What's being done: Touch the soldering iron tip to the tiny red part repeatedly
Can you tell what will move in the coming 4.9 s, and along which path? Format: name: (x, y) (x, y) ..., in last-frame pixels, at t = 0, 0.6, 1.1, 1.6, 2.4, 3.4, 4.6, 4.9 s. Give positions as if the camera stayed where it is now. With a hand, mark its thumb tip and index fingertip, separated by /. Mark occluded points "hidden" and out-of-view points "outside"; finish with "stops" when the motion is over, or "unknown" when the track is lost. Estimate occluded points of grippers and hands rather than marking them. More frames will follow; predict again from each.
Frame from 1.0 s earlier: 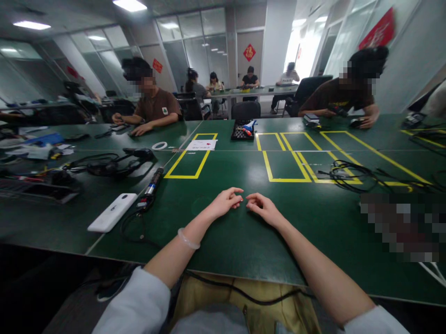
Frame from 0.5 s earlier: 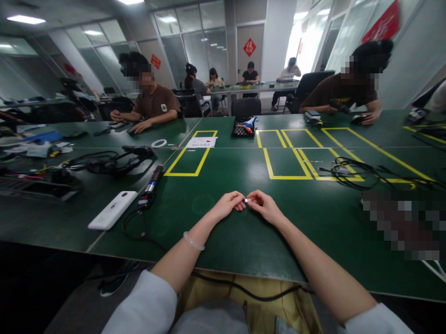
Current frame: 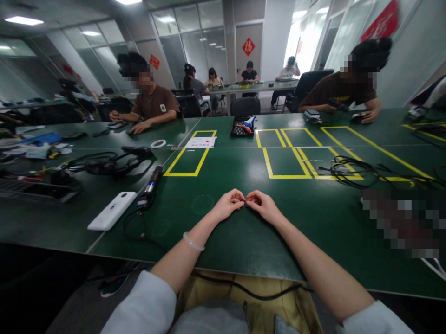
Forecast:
black corded soldering iron with blue label: (151, 186) (151, 186) (151, 184) (181, 184) (245, 184) (209, 182) (152, 184) (152, 184)
tiny red part: (245, 200) (244, 201) (244, 202) (244, 203) (242, 203) (207, 197) (200, 190) (245, 199)
left hand: (247, 204)/(244, 200) (234, 200)/(235, 196) (155, 201)/(146, 192) unknown

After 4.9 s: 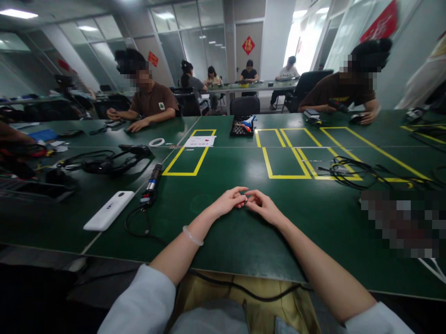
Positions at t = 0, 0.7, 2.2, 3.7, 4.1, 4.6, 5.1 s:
black corded soldering iron with blue label: (152, 184) (152, 184) (151, 182) (242, 183) (244, 182) (225, 181) (165, 183)
tiny red part: (245, 199) (246, 201) (245, 201) (248, 198) (246, 199) (223, 197) (161, 198)
left hand: (248, 197)/(249, 190) (247, 198)/(244, 199) (158, 197)/(148, 191) (247, 205)/(242, 187) (249, 201)/(242, 186) (228, 199)/(222, 183) (167, 198)/(159, 188)
right hand: (247, 204)/(245, 198) (246, 203)/(247, 201) (247, 202)/(246, 200) (251, 201)/(251, 201) stops

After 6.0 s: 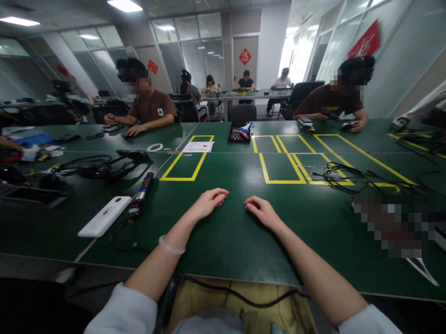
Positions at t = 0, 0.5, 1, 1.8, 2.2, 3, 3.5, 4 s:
black corded soldering iron with blue label: (143, 193) (143, 193) (143, 193) (143, 193) (143, 193) (144, 192) (210, 187) (245, 189)
tiny red part: (185, 205) (243, 204) stops
left hand: (223, 196)/(227, 194) (243, 201)/(244, 202) (245, 208)/(242, 206) (244, 207)/(242, 206) (240, 203)/(241, 203) (149, 209)/(142, 202) (212, 207)/(208, 194) (245, 211)/(242, 192)

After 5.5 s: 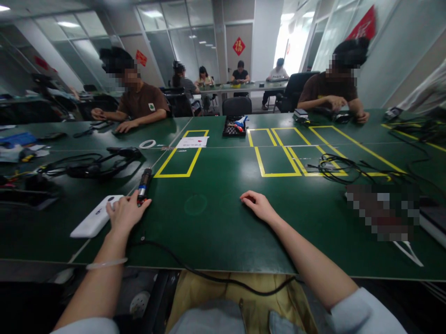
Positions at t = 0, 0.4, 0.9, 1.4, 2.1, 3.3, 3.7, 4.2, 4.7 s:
black corded soldering iron with blue label: (144, 187) (144, 187) (140, 190) (140, 190) (140, 190) (159, 186) (221, 180) (235, 182) (237, 182)
tiny red part: (141, 201) (147, 201) (208, 199) (238, 199) (239, 199) (237, 199) (239, 197) (240, 196) (235, 197)
left hand: (150, 199)/(138, 193) (150, 202)/(144, 201) (207, 192)/(210, 191) (238, 195)/(240, 196) (240, 203)/(237, 198) (173, 202)/(165, 195) (225, 202)/(221, 186) (239, 205)/(235, 187) (240, 202)/(235, 187)

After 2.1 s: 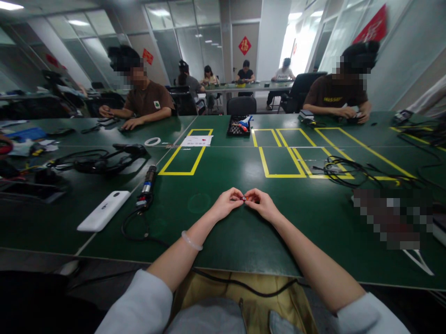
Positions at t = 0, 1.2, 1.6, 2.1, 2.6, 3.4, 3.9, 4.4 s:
black corded soldering iron with blue label: (147, 186) (165, 183) (227, 179) (242, 182) (243, 181) (198, 180) (150, 183) (150, 186)
tiny red part: (244, 199) (242, 198) (244, 197) (245, 196) (240, 197) (192, 194) hidden hidden
left hand: (245, 202)/(242, 198) (178, 200)/(171, 192) (229, 201)/(226, 185) (243, 204)/(240, 187) (245, 202)/(240, 186) (198, 195)/(190, 183) (155, 196)/(143, 190) (186, 183)/(186, 183)
right hand: (245, 202)/(246, 197) (244, 202)/(244, 198) (247, 200)/(248, 199) (248, 200)/(248, 199) (247, 199)/(244, 198) (252, 196)/(249, 195) stops

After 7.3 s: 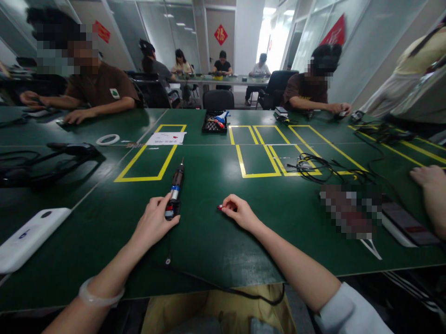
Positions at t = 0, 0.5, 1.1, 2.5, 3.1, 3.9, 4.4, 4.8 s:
black corded soldering iron with blue label: (175, 192) (215, 190) (215, 190) (157, 196) (80, 204) (75, 212) stops
tiny red part: (220, 207) (220, 207) (219, 208) (154, 212) (86, 220) (215, 212) (217, 208) (218, 208)
left hand: (178, 215)/(170, 194) (216, 215)/(214, 191) (218, 215)/(214, 192) (162, 212)/(153, 197) (90, 218)/(76, 216) (219, 206)/(221, 198) (217, 210)/(216, 207) (206, 209)/(208, 197)

